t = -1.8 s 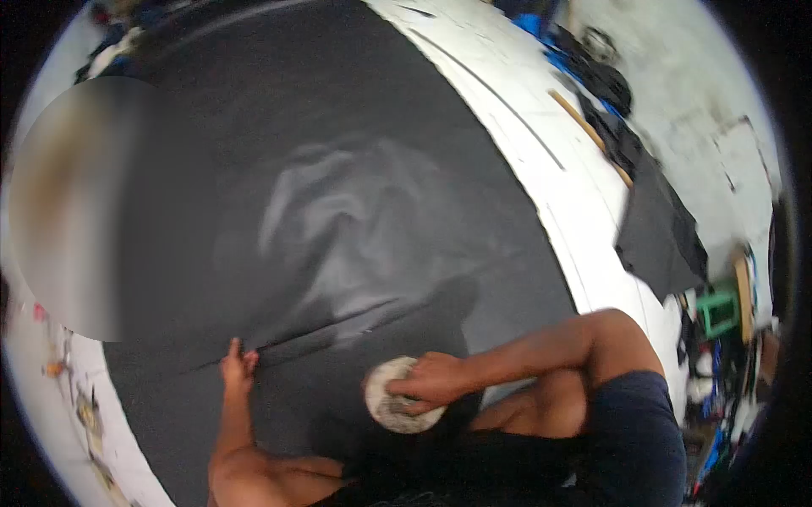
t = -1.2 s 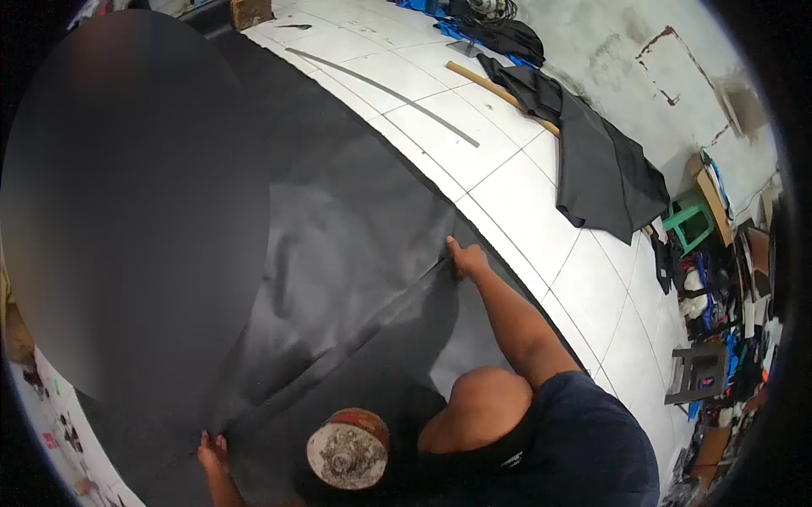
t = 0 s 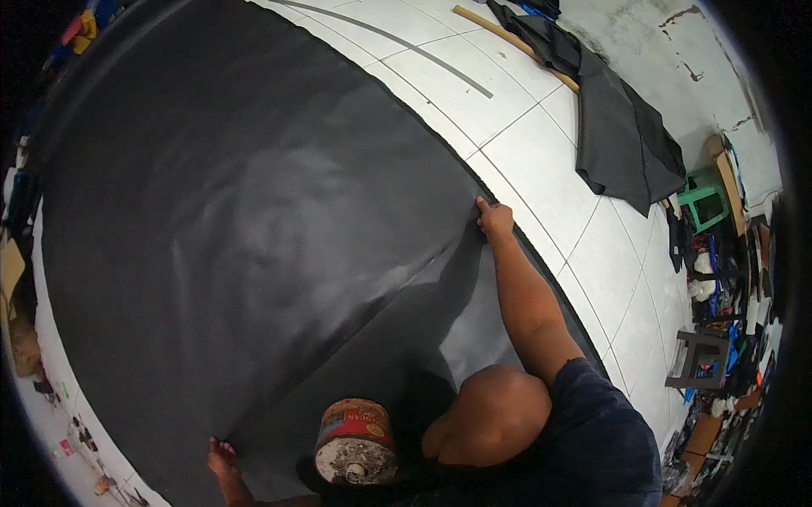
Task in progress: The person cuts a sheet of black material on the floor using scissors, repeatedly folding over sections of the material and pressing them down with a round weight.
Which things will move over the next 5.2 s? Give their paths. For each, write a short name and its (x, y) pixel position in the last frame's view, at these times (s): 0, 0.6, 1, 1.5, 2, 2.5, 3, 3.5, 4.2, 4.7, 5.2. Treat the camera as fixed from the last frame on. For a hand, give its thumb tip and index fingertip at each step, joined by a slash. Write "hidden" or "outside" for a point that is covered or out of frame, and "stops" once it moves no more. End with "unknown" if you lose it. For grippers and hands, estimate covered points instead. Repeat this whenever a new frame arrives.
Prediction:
round weight in a red can: (355, 444) (355, 444) (355, 444) (355, 444) (362, 439) (328, 407) (273, 348) (261, 355) (265, 361) stops
black leather-like sheet: (247, 203) (248, 200) (236, 225) (184, 322) (147, 340) (151, 345) (177, 305) (194, 109) stops
left hand: (208, 437)/(215, 439) (208, 437)/(214, 441) (211, 445)/(216, 442) (206, 443)/(213, 446) (211, 439)/(220, 443) (211, 438)/(221, 440) (209, 446)/(216, 452) (218, 457)/(216, 457) (101, 473)/(136, 505) unknown
right hand: (476, 198)/(483, 216) (478, 199)/(486, 212) (474, 206)/(483, 195) (342, 323)/(340, 297) (368, 483)/(345, 473) (316, 454)/(302, 435) (246, 386)/(243, 363) (255, 399)/(231, 363) (746, 221)/(737, 223) (700, 74)/(698, 93) outside

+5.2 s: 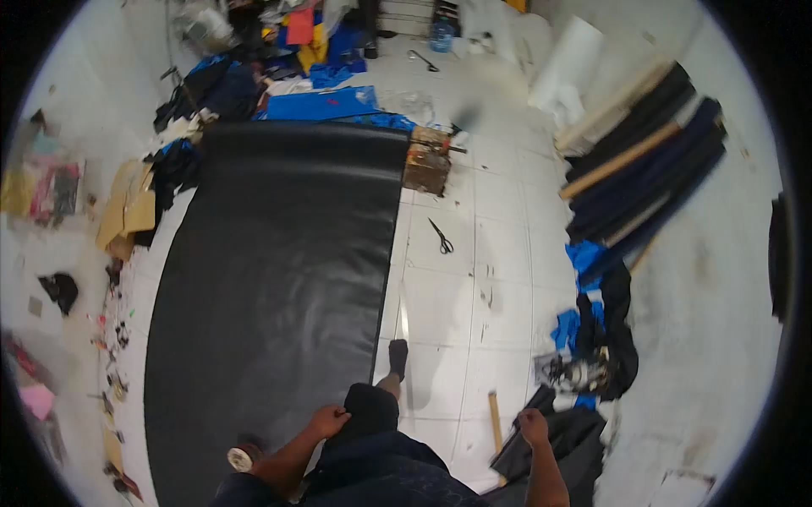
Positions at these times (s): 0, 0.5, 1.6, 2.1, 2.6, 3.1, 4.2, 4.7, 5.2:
black-handled scissors: (441, 237) (441, 237) (441, 237) (426, 237) (409, 261) (406, 270) (391, 269) (383, 268) (369, 263)
left hand: (349, 412)/(342, 412) (413, 314)/(408, 316) (414, 274)/(407, 274) (389, 271)/(386, 269) (389, 268)/(386, 267) (389, 266)/(384, 265) (388, 268)/(387, 267) (398, 269)/(388, 268) (397, 272)/(387, 268)
right hand: (518, 417)/(522, 417) (469, 291)/(468, 283) (442, 234)/(447, 234) (436, 253)/(440, 254) (415, 255)/(420, 256) (411, 268)/(418, 268) (399, 269)/(405, 269) (389, 266)/(395, 267) (376, 263)/(384, 264)

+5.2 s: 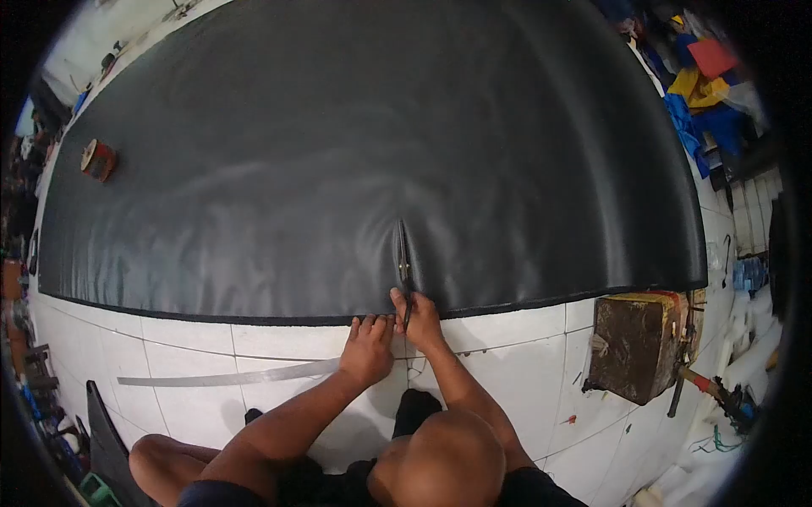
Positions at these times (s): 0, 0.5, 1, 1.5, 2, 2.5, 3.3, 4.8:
black-handled scissors: (405, 269) (399, 209) (396, 163) (397, 165) (396, 155) (393, 120) (393, 93) (392, 67)
left hand: (385, 349)/(390, 321) (386, 350)/(389, 316) (388, 350)/(389, 315) (388, 350)/(389, 315) (391, 352)/(390, 316) (389, 352)/(389, 315) (387, 265)/(380, 247) (377, 149)/(358, 128)
right hand: (393, 290)/(398, 311) (388, 224)/(394, 251) (383, 171)/(392, 197) (390, 170)/(389, 198) (385, 163)/(391, 189) (383, 121)/(388, 145) (381, 89)/(387, 110) (385, 69)/(387, 88)

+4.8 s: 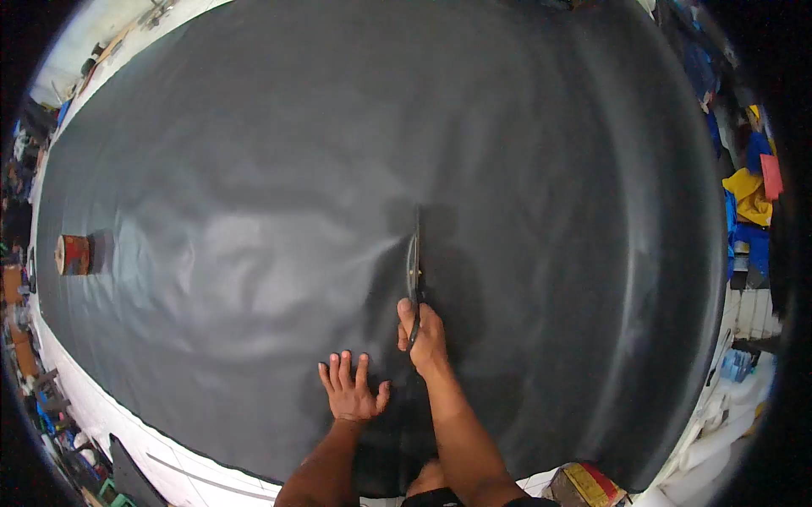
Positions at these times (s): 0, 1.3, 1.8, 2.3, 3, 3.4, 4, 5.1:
black-handled scissors: (416, 274) (418, 131) (418, 116) (415, 82) (412, 35) (408, 8) outside outside
left hand: (384, 382)/(363, 357) (382, 383)/(360, 357) (362, 207)/(343, 189) (376, 136)/(355, 110) (378, 136)/(356, 111) (377, 141)/(356, 114) (377, 145)/(354, 120) (381, 147)/(358, 128)
right hand: (405, 299)/(404, 324) (404, 145)/(408, 176) (400, 136)/(406, 165) (404, 119)/(408, 148) (401, 68)/(405, 93) (398, 34)/(403, 56) (400, 9)/(402, 29) outside

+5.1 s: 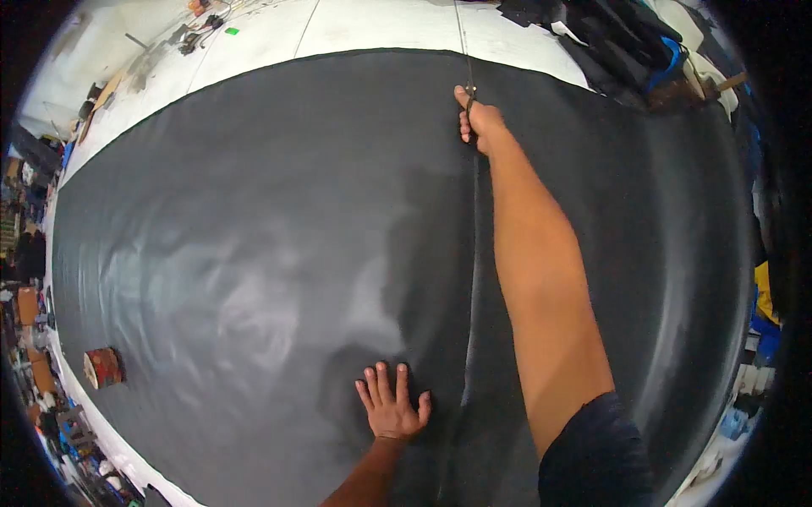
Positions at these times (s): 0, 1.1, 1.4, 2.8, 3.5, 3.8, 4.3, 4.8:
black-handled scissors: (471, 93) (521, 480) (525, 486) outside outside stops
roll of black leather-like material: (641, 298) (641, 298) (641, 298) (641, 298) outside hidden hidden hidden
left hand: (425, 393)/(401, 367) (432, 395)/(405, 368) (425, 410)/(399, 384) outside outside unknown
right hand: (457, 86)/(461, 112) (495, 489)/(523, 488) (499, 489)/(526, 488) outside outside unknown

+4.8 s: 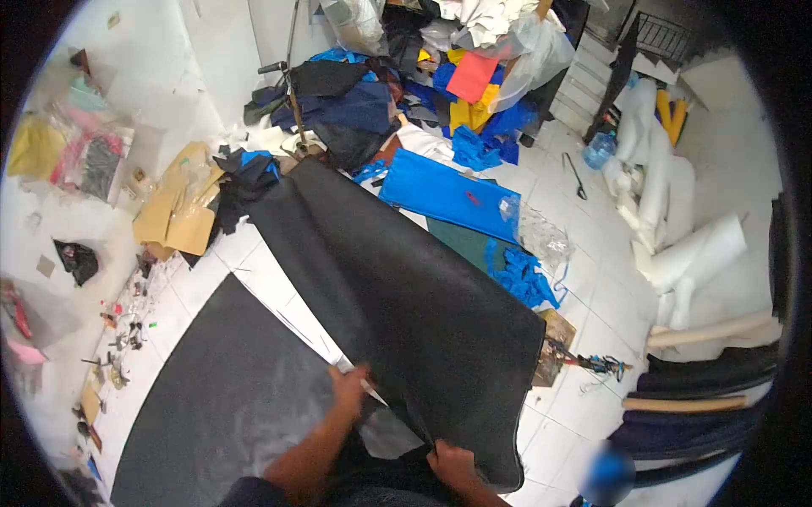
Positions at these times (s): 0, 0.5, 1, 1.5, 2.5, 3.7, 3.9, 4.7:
roll of black leather-like material: (406, 304) (382, 357) (321, 488) outside outside outside outside (237, 496)
left hand: (370, 366)/(349, 360) (340, 406)/(355, 394) (228, 481)/(231, 475) (191, 506)/outside outside outside outside (185, 464)/(191, 462)
right hand: (428, 455)/(437, 446) (419, 494)/(422, 489) outside outside outside outside outside outside

